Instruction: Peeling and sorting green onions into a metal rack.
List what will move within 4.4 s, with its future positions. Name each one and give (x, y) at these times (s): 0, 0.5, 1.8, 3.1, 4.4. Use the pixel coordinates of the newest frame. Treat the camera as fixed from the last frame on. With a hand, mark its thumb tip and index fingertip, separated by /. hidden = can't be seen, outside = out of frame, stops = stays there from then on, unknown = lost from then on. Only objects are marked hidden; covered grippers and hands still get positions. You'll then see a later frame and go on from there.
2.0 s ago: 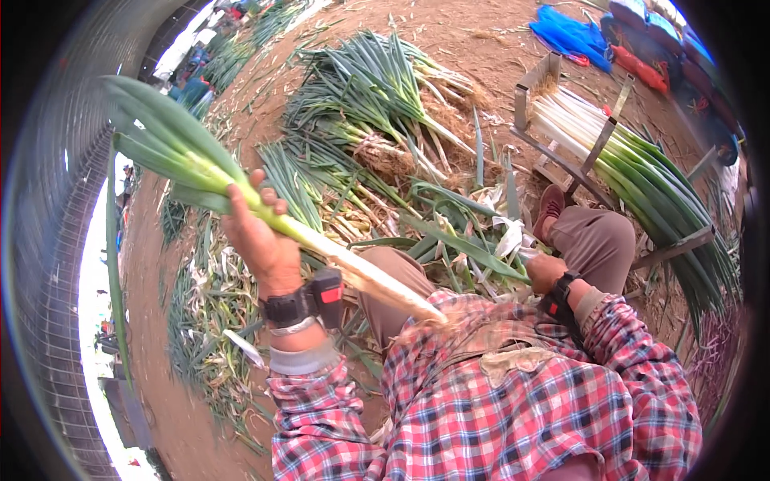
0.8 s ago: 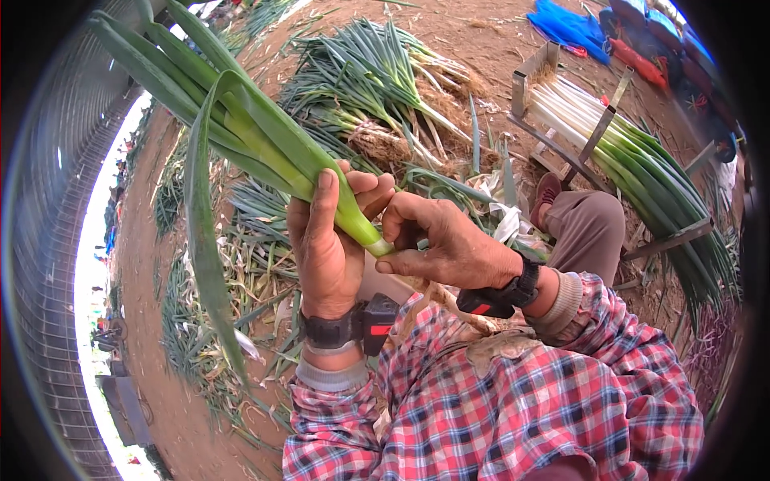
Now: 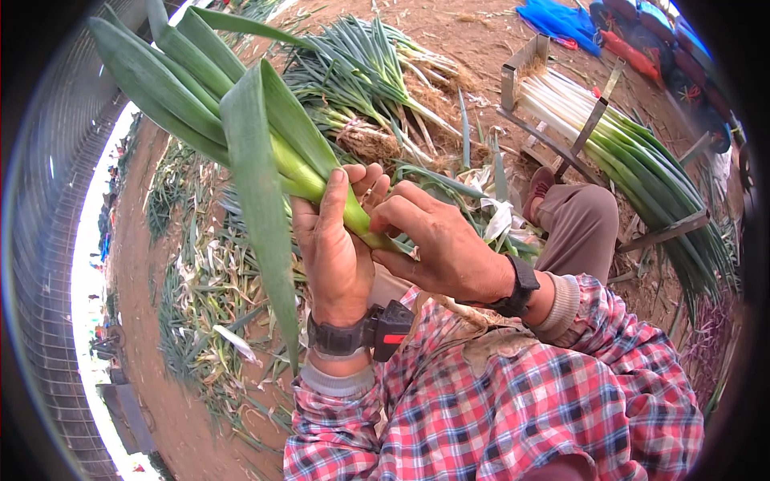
thick green onion with drooping leaf: (349, 212) (347, 215) (303, 219) (268, 259) (321, 129)
left hand: (334, 175)/(334, 163) (329, 182)/(329, 158) (261, 196)/(272, 176) (184, 232)/(202, 226) (305, 175)/(337, 161)
right hand: (381, 251)/(389, 234) (398, 261)/(396, 248) (361, 248)/(366, 234) (501, 289)/(494, 283) (321, 63)/(306, 66)

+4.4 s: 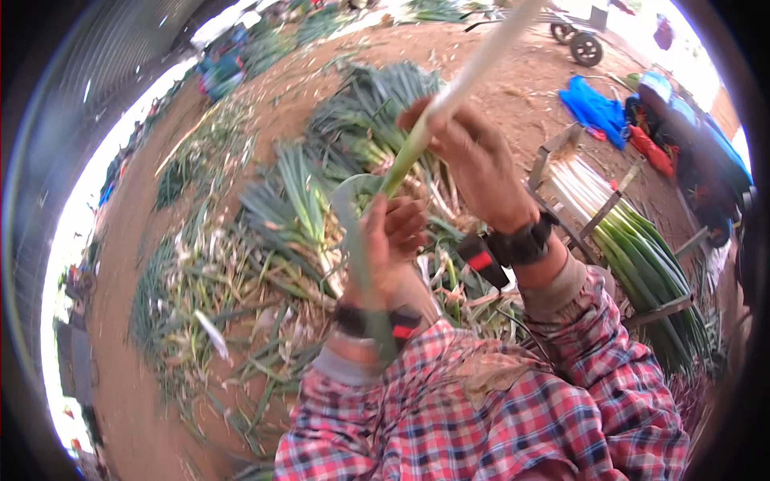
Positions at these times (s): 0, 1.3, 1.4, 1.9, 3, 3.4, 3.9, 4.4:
thick green onion with drooping leaf: (403, 162) hidden hidden (624, 226) hidden hidden hidden hidden
green onion with curved white stalk: hidden hidden hidden hidden (331, 217) (313, 272) (351, 223) (362, 201)
left hand: (365, 197)/(395, 194) (463, 201)/(462, 177) (478, 215)/(478, 195) (471, 247)/(472, 232) (308, 244)/(309, 239) (325, 289)/(319, 294) (390, 267)/(378, 255) (345, 202)/(355, 201)

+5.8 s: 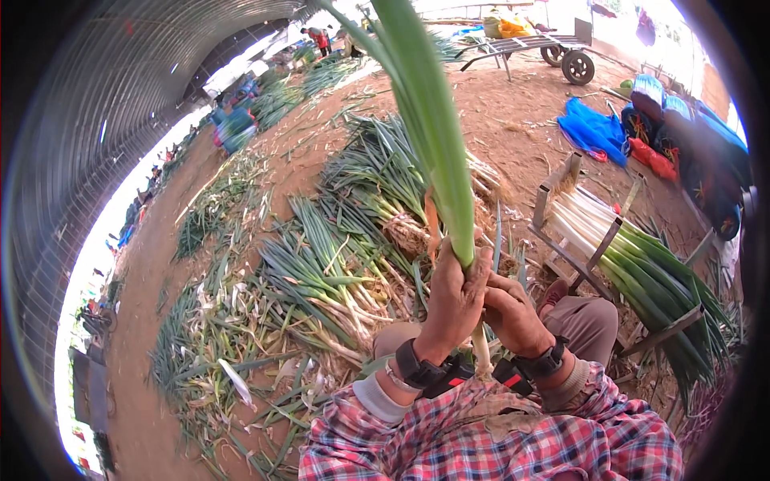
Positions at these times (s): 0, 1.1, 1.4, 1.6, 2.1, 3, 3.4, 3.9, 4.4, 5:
green onion with curved white stalk: (461, 234) (402, 285) (402, 294) (399, 292) (402, 295) (393, 304) (400, 303) (390, 308) (393, 316) (367, 302)
left hand: (483, 252)/(476, 234) (401, 257)/(381, 233) (401, 268)/(380, 242) (407, 269)/(376, 239) (405, 270)/(379, 236) (395, 277)/(373, 240) (402, 281)/(386, 241) (386, 280)/(378, 239) (365, 280)/(365, 238) (310, 276)/(333, 245)
right hand: (478, 289)/(458, 276) (442, 320)/(449, 314) (445, 317)/(452, 311) (443, 320)/(449, 311) (445, 317)/(451, 310) (458, 313)/(461, 304) (448, 316)/(453, 310) (435, 337)/(440, 322) (478, 281)/(469, 296) (417, 338)/(422, 325)

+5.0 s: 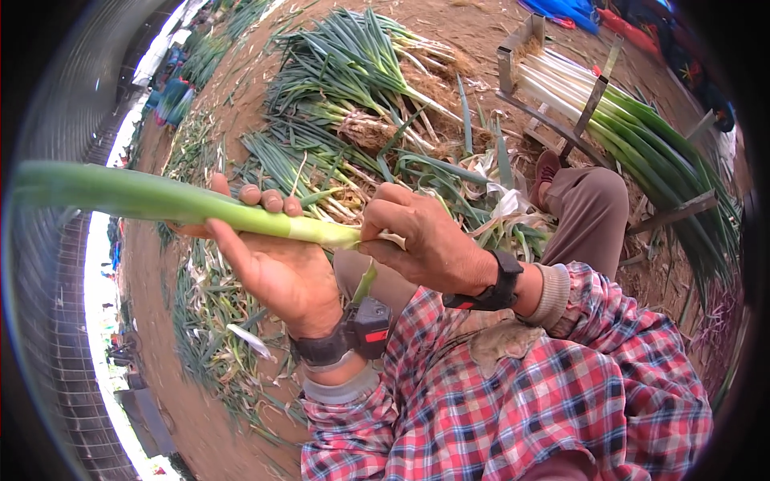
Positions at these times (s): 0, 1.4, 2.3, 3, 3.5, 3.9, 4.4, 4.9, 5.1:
green onion with curved white stalk: (295, 227) (283, 256) (270, 262) (248, 295) (276, 242) (274, 237) (291, 211) (299, 207) (309, 210)
long peeled onion leaf: hidden hidden (387, 293) (418, 331) (405, 330) stops
left hand: (208, 226)/(228, 178) (192, 257)/(215, 209) (166, 252)/(181, 250) (162, 285)/(178, 295) (230, 191)/(219, 168) (216, 206)/(224, 186) (229, 191)/(244, 151) (255, 177)/(251, 159) (261, 172)/(250, 160)
right hand: (369, 252)/(369, 235) (380, 250)/(386, 247) (463, 216)/(465, 224) (537, 279)/(530, 260) (277, 252)/(261, 218) (423, 248)/(428, 235) (324, 229)/(322, 216) (379, 243)/(367, 219) (384, 209)/(374, 178)

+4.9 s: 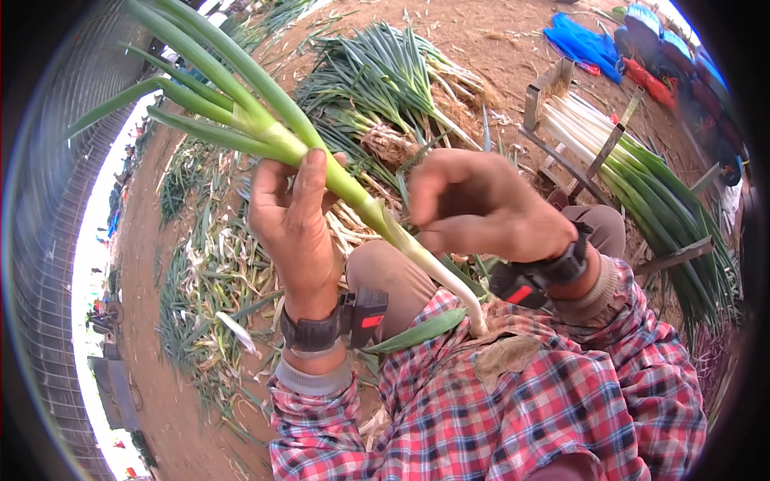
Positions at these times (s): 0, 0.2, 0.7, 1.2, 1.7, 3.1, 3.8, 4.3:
green onion with curved white stalk: (349, 192) (358, 197) (372, 184) (327, 205) (259, 269) (292, 263) (350, 251) (294, 266)
left hand: (315, 153)/(310, 138) (321, 150)/(308, 138) (348, 134)/(326, 128) (278, 151)/(269, 153) (176, 232)/(187, 204) (242, 222)/(237, 212) (305, 212)/(302, 209) (228, 234)/(239, 220)
right hand: (431, 235)/(421, 212) (435, 207)/(424, 180) (410, 232)/(426, 220) (486, 239)/(478, 208) (429, 300)/(411, 309) (456, 299)/(459, 292) (475, 274)/(481, 297) (515, 273)/(517, 264)

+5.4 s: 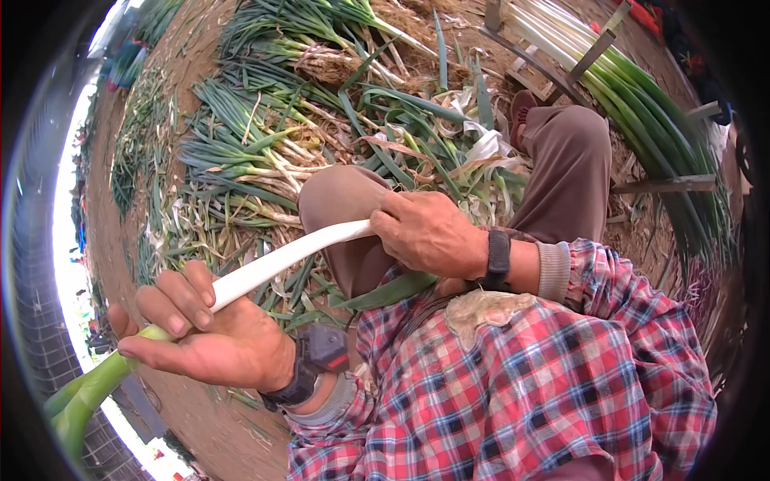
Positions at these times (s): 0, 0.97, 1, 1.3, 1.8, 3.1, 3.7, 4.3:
green onion with curved white stalk: (229, 289) (229, 295) (227, 292) (234, 298) (237, 300) (236, 308) (239, 326) (195, 334)
left hand: (121, 349)/(122, 302) (121, 345)/(145, 328) (121, 341)/(145, 326) (122, 346)/(147, 330) (126, 348)/(153, 332) (144, 316)/(163, 321) (145, 334)/(164, 330) (151, 336)/(176, 335)
right hand: (387, 238)/(387, 226) (404, 244)/(403, 230) (404, 246)/(404, 232) (398, 246)/(402, 232) (409, 213)/(398, 205) (397, 249)/(401, 237) (402, 248)/(404, 240) (419, 265)/(417, 258)

